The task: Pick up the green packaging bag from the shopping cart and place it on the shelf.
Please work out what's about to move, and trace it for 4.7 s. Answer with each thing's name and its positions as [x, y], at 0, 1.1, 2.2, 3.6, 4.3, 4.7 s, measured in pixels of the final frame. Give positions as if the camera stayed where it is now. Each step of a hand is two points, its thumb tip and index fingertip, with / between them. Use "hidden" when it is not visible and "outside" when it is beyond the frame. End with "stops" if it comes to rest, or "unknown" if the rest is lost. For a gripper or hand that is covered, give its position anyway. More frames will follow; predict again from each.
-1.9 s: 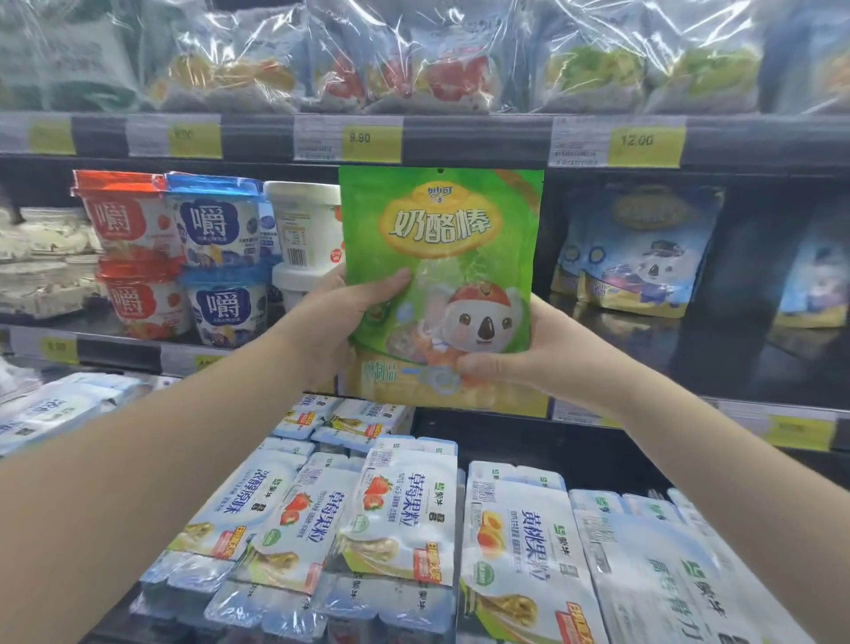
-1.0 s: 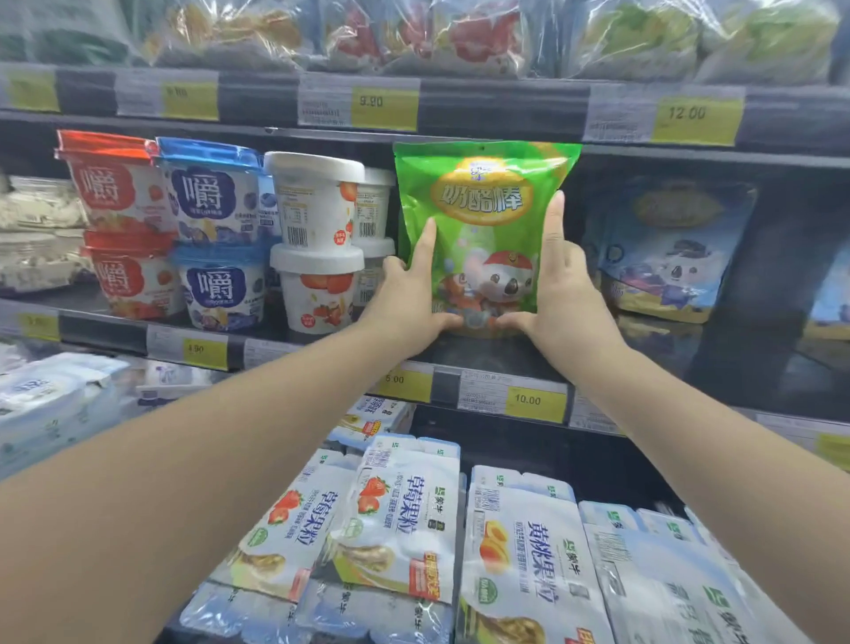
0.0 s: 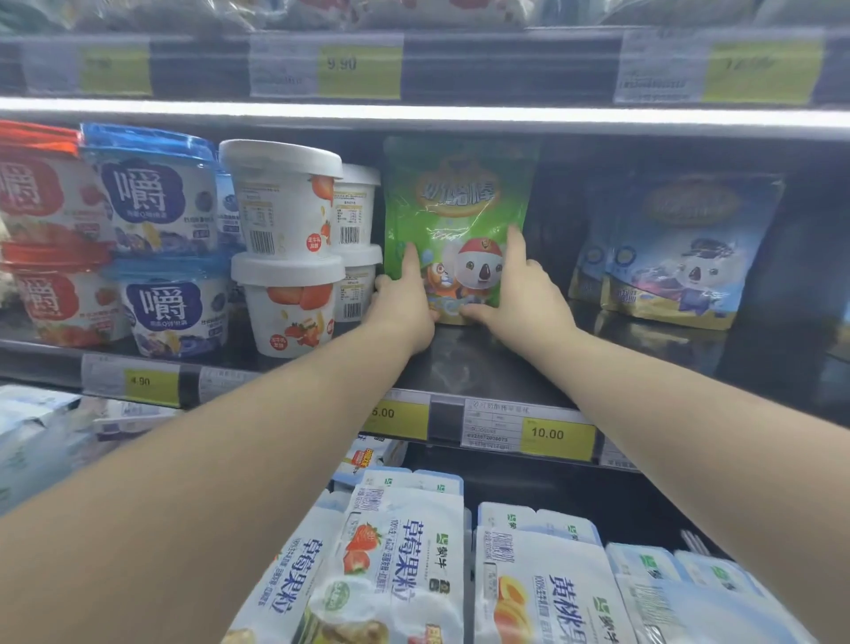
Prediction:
green koala cheese stick bag: [458, 228] [438, 265] stops
left hand: [434, 312]/[403, 241] [442, 321]/[436, 266] unknown
right hand: [460, 307]/[516, 226] [479, 330]/[500, 274] unknown

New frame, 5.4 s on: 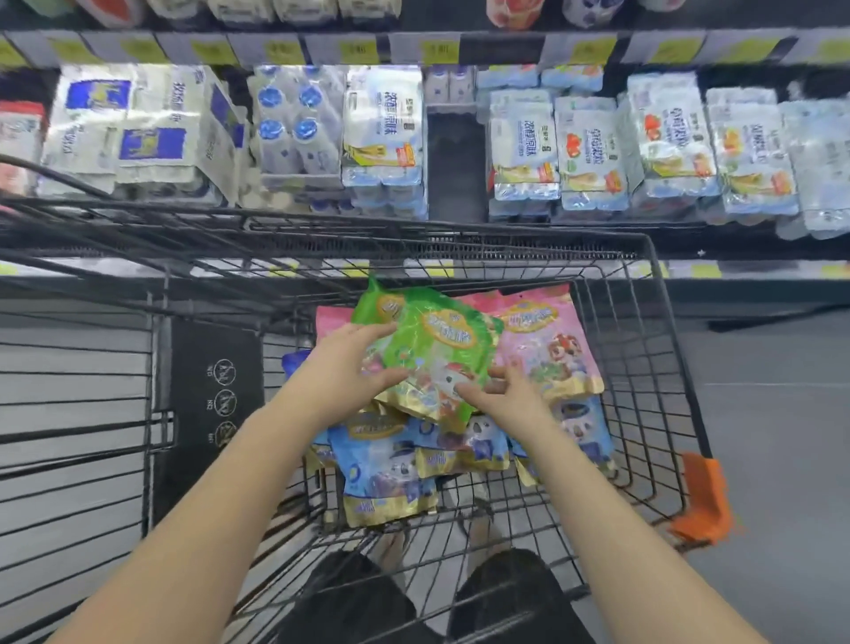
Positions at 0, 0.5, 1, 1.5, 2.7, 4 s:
green koala cheese stick bag: [442, 356] [437, 357] [449, 368] [474, 381] [484, 358] outside
green koala cheese stick bag: [381, 332] [381, 332] [376, 336] [390, 343] [347, 368] outside
left hand: [408, 370]/[395, 321] [393, 374]/[380, 334] [371, 374]/[356, 341] [373, 355]/[349, 327] [362, 425]/[355, 390] outside/[730, 497]
right hand: [457, 383]/[489, 368] [440, 378]/[495, 386] [434, 385]/[457, 381] [479, 408]/[488, 390] [493, 400]/[503, 367] outside

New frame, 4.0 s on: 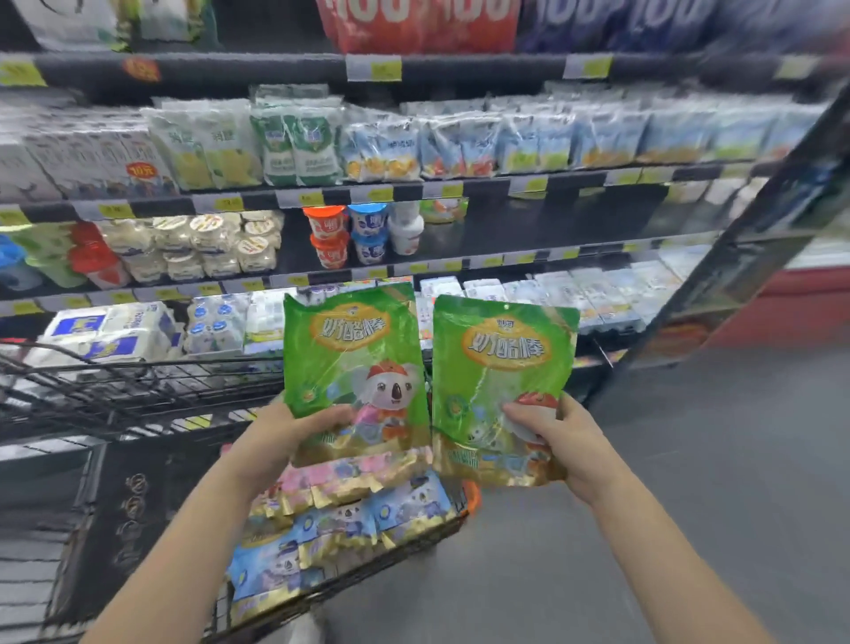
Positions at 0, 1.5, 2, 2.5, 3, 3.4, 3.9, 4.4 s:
green koala cheese stick bag: [502, 390] [586, 220] [569, 206] [531, 235] [512, 247] [515, 240] [503, 224] [487, 206]
green koala cheese stick bag: [356, 374] [496, 246] [503, 227] [465, 251] [453, 254] [449, 251] [441, 246] [438, 253]
left hand: [353, 411]/[349, 398] [495, 265]/[486, 265] [510, 227]/[483, 244] [462, 262]/[456, 258] [449, 269]/[450, 264] [449, 265]/[442, 255] [444, 262]/[433, 254] [438, 266]/[431, 256]
right hand: [505, 412]/[513, 399] [585, 238]/[580, 243] [566, 224]/[562, 228] [531, 250]/[528, 249] [511, 255]/[513, 251] [517, 249]/[514, 241] [505, 231]/[505, 227] [483, 217]/[488, 209]

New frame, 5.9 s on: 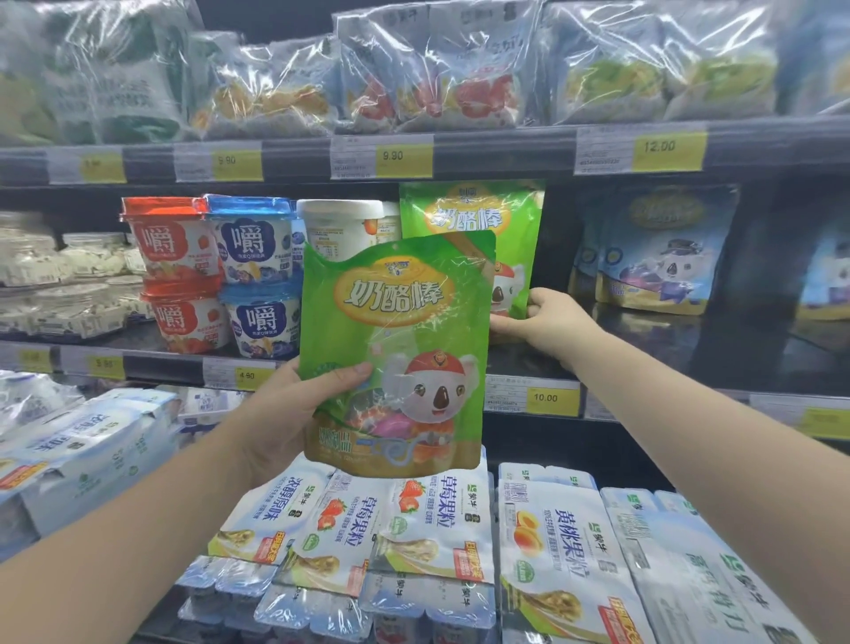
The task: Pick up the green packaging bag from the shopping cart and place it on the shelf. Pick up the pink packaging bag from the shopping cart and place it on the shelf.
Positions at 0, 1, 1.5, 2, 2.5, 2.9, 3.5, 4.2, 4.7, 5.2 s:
green koala cheese stick bag: [396, 356] [486, 271] [476, 264] [475, 261] [464, 260] [464, 260] [445, 262] stops
left hand: [373, 373]/[383, 362] [463, 304]/[408, 267] [466, 335]/[424, 247] [463, 322]/[419, 246] [454, 325]/[407, 258] [452, 326]/[406, 259] [470, 331]/[447, 266] outside unknown
right hand: [479, 317]/[499, 311] [493, 349]/[547, 248] [478, 344]/[522, 236] [479, 333]/[521, 237] [492, 328]/[514, 248] [505, 326]/[515, 249] [517, 333]/[518, 270] outside unknown

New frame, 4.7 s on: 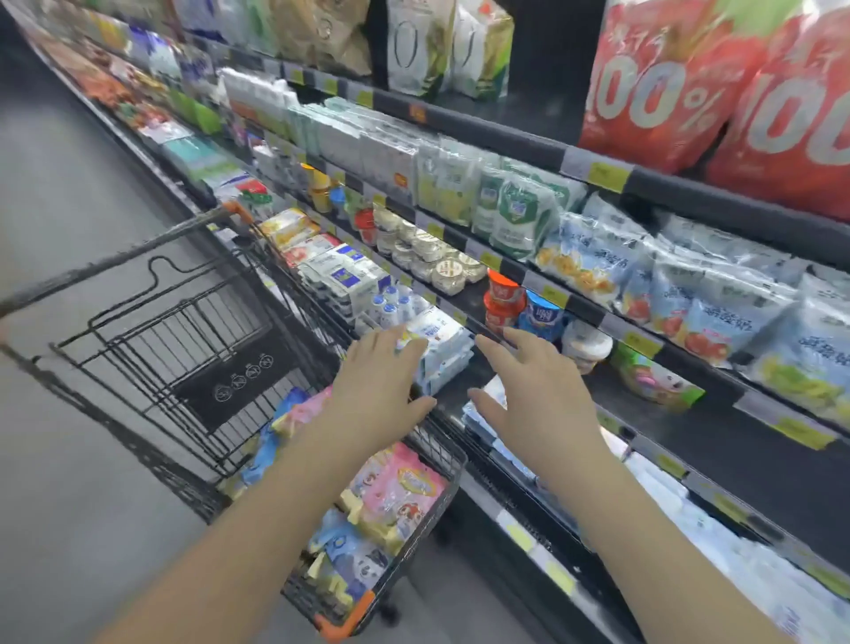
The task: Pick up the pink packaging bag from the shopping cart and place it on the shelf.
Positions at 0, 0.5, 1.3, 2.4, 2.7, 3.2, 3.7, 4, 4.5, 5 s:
pink squirrel cheese stick bag: [372, 475] [372, 475] [372, 475] [372, 475] [372, 475] [372, 475] [372, 475] [368, 477] [364, 484] [341, 468]
pink squirrel cheese stick bag: [402, 497] [402, 497] [402, 497] [402, 497] [402, 497] [402, 497] [402, 497] [402, 497] [402, 506] [406, 514]
left hand: [438, 393]/[424, 332] [235, 462]/[211, 408] [57, 457]/[66, 396] [284, 380]/[309, 353] [306, 394]/[331, 371] [327, 446]/[340, 430] [346, 465]/[339, 449] [352, 466]/[344, 466] [360, 471]/[351, 469] [326, 457]/[334, 450]
right hand: [474, 401]/[485, 349] [284, 442]/[290, 385] [111, 458]/[141, 406] [297, 392]/[329, 369] [317, 408]/[349, 391] [347, 466]/[376, 459] [365, 493]/[391, 487] [373, 495]/[402, 494] [381, 495]/[425, 499] [385, 498]/[425, 518]

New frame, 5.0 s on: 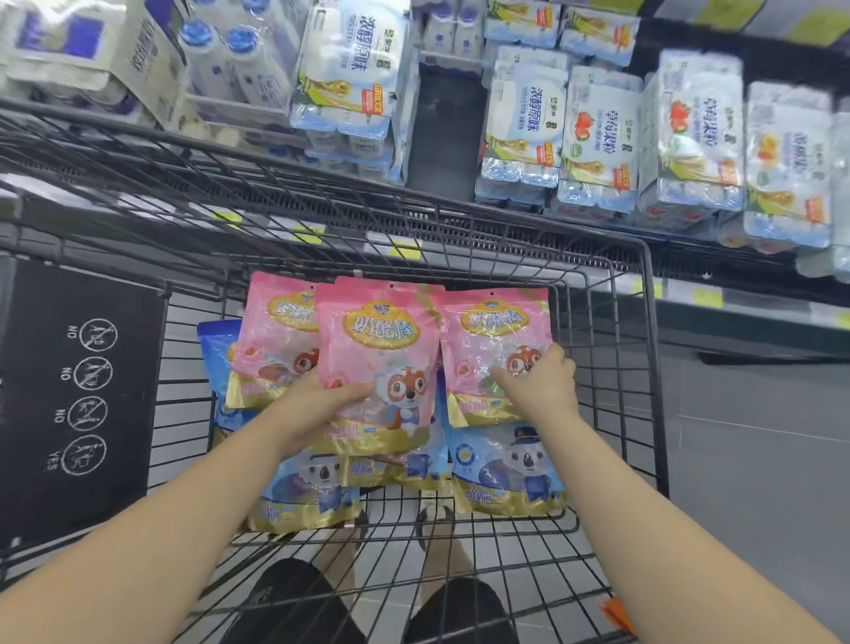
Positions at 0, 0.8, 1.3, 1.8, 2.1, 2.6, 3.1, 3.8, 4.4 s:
pink squirrel cheese stick bag: [379, 368] [346, 369] [321, 365] [272, 307] [231, 238] [364, 225] outside outside outside
pink squirrel cheese stick bag: [495, 355] [478, 361] [484, 356] [525, 301] [555, 249] [725, 296] outside outside outside
left hand: [376, 387]/[371, 367] [338, 390]/[336, 366] [278, 384]/[300, 352] [97, 370]/[177, 315] unknown
right hand: [492, 369]/[552, 350] [463, 384]/[484, 375] [507, 375]/[498, 367] [565, 352]/[559, 318] [638, 280]/[597, 244] outside unknown

